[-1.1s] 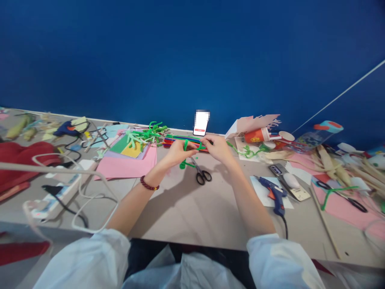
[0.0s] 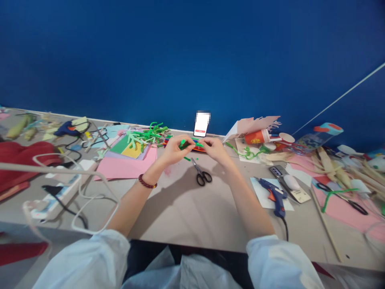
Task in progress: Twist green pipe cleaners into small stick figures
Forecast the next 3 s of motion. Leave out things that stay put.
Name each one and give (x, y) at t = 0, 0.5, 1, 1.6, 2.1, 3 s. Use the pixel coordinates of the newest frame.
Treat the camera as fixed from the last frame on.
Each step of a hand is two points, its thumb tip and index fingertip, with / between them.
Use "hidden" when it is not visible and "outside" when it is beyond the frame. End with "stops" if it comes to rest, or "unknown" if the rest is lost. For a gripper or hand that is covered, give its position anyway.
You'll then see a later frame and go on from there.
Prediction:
green pipe cleaner stick figure: (186, 144) (189, 146) (180, 140) (179, 142) (192, 148) (184, 148)
left hand: (193, 145)/(193, 147) (192, 147)/(193, 150) (189, 137)/(187, 139) (189, 136)/(189, 139) (196, 148)/(199, 150) (182, 131)/(189, 138)

